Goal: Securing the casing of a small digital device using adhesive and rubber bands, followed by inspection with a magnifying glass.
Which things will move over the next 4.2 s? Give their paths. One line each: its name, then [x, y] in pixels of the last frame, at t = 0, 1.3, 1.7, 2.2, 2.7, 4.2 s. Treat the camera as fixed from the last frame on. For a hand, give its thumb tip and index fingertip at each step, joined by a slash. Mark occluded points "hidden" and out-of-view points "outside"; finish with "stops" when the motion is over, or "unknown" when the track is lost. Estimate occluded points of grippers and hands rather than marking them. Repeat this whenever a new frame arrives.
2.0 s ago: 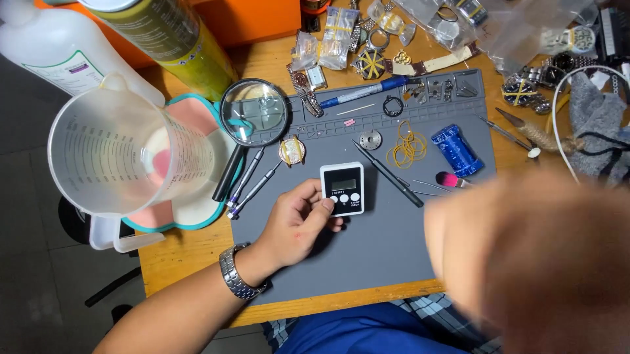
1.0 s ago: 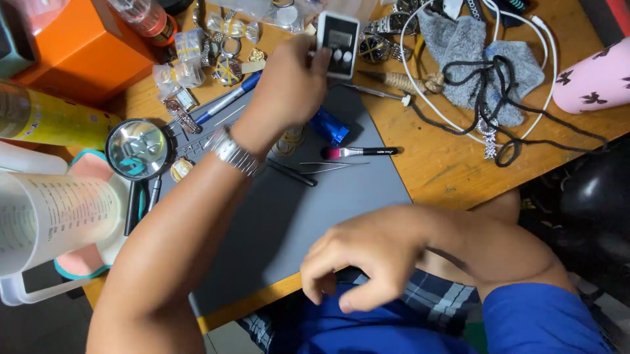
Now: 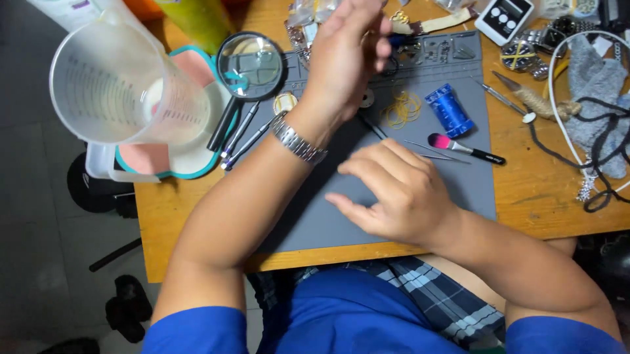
silver metal wristwatch: [297, 140] [316, 126] [314, 127] [314, 125] [318, 126] [420, 72]
left hand: [379, 11]/[379, 14] outside/[370, 16] outside/[369, 15] outside/[360, 11] outside/[364, 17] [423, 106]/[439, 91]
right hand: [330, 186]/[348, 167] [324, 140]/[336, 131] [321, 140]/[333, 127] [321, 140]/[335, 128] [326, 133]/[337, 133] [424, 92]/[445, 81]

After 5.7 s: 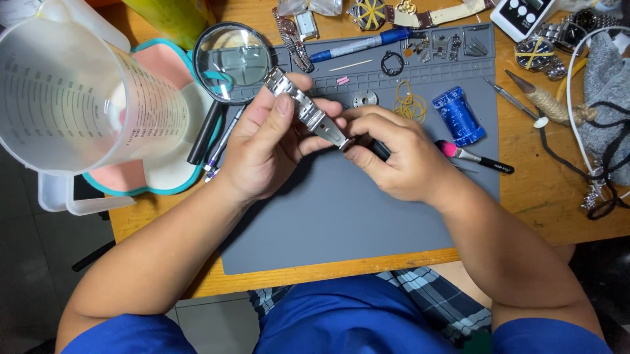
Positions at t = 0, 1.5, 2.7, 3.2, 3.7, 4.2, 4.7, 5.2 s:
silver metal wristwatch: [307, 110] [323, 112] [348, 120] outside [594, 27] stops
black magnifying glass: [233, 63] [233, 63] [233, 63] [239, 68] [257, 57] [373, 95] [398, 111] [394, 161]
left hand: [286, 103]/[308, 87] [335, 141]/[334, 103] [347, 153]/[352, 142] [241, 139]/[240, 103] [225, 120]/[222, 70] [360, 163]/[324, 145] [368, 175]/[369, 176] [362, 203]/[366, 204]
right hand: [346, 149]/[347, 138] [350, 156]/[350, 135] [360, 154]/[362, 150] [629, 38]/outside [503, 96]/[559, 33] [376, 144]/[369, 140] [391, 150]/[381, 142] [427, 90]/[420, 79]

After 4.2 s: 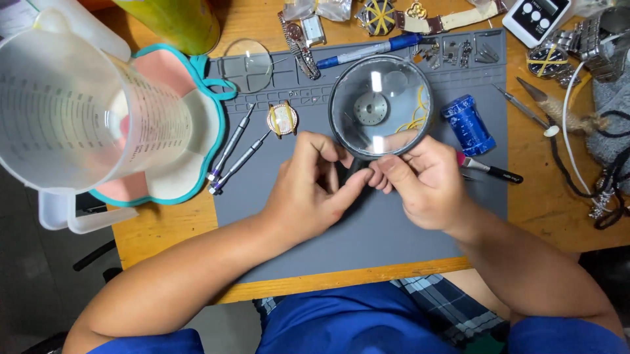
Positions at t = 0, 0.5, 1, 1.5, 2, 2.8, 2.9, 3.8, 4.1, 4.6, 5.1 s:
black magnifying glass: [380, 107] [405, 123] [400, 176] [332, 75] [233, 61] [245, 60] stops
small zip bag of tiny parts: hidden hidden hidden hidden hidden hidden hidden outside outside [411, 103] [408, 100]
left hand: [366, 178]/[329, 160] [375, 191]/[375, 191] [368, 220]/[372, 219] [307, 164]/[300, 148] [235, 142]/[220, 146] [398, 185]/[381, 180] [401, 195]/[384, 189] [394, 196]/[390, 186] [392, 172]/[394, 168] [382, 137]/[393, 131] [382, 140]/[382, 137]
right hand: [382, 158]/[375, 153] [398, 167]/[388, 157] [437, 105]/[429, 91] [419, 122]/[410, 98] [426, 122]/[417, 96] [476, 101]/[453, 79] [513, 49]/[479, 7] outside outside [433, 142]/[419, 159] [413, 106]/[393, 102]

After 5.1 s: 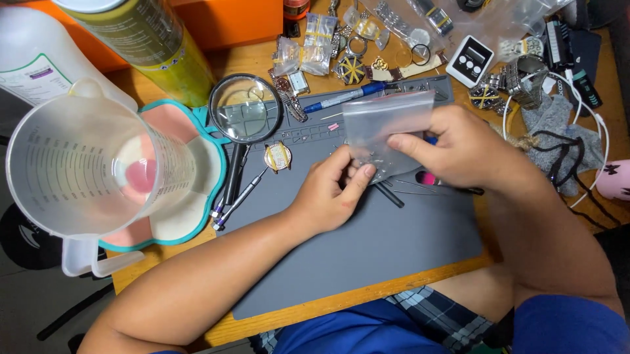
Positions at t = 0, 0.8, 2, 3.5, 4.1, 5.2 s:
small black and white digital timer: [470, 61] [470, 61] [470, 61] [470, 61] [477, 57] [369, 148]
small zip bag of tiny parts: [387, 133] [389, 168] [365, 44] [347, 28] stops
clear bag with dark watch strap: [435, 18] [435, 18] [435, 18] outside [413, 41] [413, 41]
clear bag with metal watch parts: [396, 22] [399, 6] outside outside hidden hidden
left hand: [369, 166]/[369, 164] [365, 190]/[361, 189] [349, 152]/[334, 120] [370, 178]/[373, 174] [375, 178]/[377, 174] [356, 153]/[369, 151]
right hand: [391, 137]/[375, 135] [394, 17]/[416, 20] [376, 50]/[385, 68] [355, 39]/[358, 9] [458, 88]/[479, 19] [516, 79]/[517, 62]

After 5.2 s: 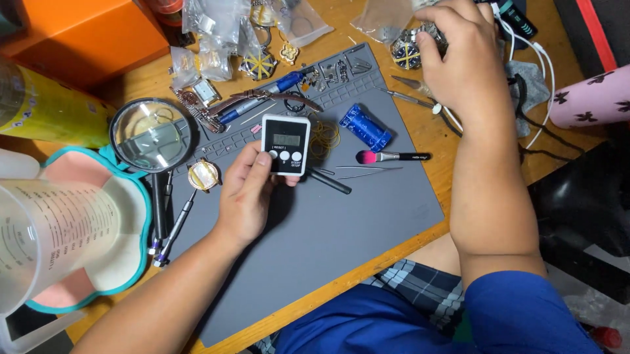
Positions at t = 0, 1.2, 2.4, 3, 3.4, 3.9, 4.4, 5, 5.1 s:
small black and white digital timer: [285, 146] [271, 148] [276, 155] [304, 167] [321, 176] [319, 173] [263, 133] [265, 137] [264, 140]
yellow rubber band: hidden hidden [327, 140] [337, 160] [321, 177] [315, 180] [280, 165] [296, 198] [295, 205]
left hand: [267, 157]/[286, 149] [243, 152]/[272, 143] [289, 176]/[273, 135] [313, 191]/[290, 153] [315, 198]/[307, 156] [307, 191]/[306, 152] [274, 156]/[243, 115] [276, 157]/[248, 116] [276, 158]/[250, 119]
right hand: [423, 33]/[418, 13] [323, 147]/[334, 143] [345, 150]/[355, 176] [338, 215]/[309, 125] [324, 211]/[311, 155] [316, 210]/[310, 156] [303, 224]/[318, 204] [315, 277]/[341, 264] [315, 290]/[347, 282]

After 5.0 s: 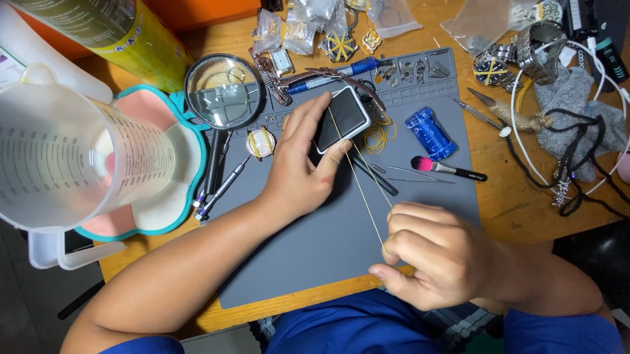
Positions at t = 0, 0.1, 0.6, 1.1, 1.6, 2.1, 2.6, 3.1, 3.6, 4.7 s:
small black and white digital timer: [341, 119] [338, 122] [350, 150] [362, 184] [374, 183] [356, 159] [349, 145] [347, 149] [350, 186] [354, 183]
yellow rubber band: [362, 187] [359, 194] [375, 201] [375, 190] [364, 189] [356, 163] [347, 150] [346, 158] [367, 191] [361, 173]
left hand: [345, 142]/[328, 95] [345, 142]/[327, 99] [358, 167]/[349, 131] [372, 196]/[381, 173] [344, 184]/[366, 158] [337, 144]/[363, 142] [331, 133]/[352, 133] [328, 136]/[352, 138] [336, 150]/[354, 175] [364, 198]/[357, 115]
right hand: [373, 268]/[398, 263] [370, 281]/[402, 281] [405, 264]/[432, 295] [395, 218]/[404, 219] [388, 244]/[395, 212] [360, 203]/[379, 192] [366, 192]/[371, 180] [375, 174]/[382, 186] [409, 153]/[418, 189] [461, 174]/[363, 154]

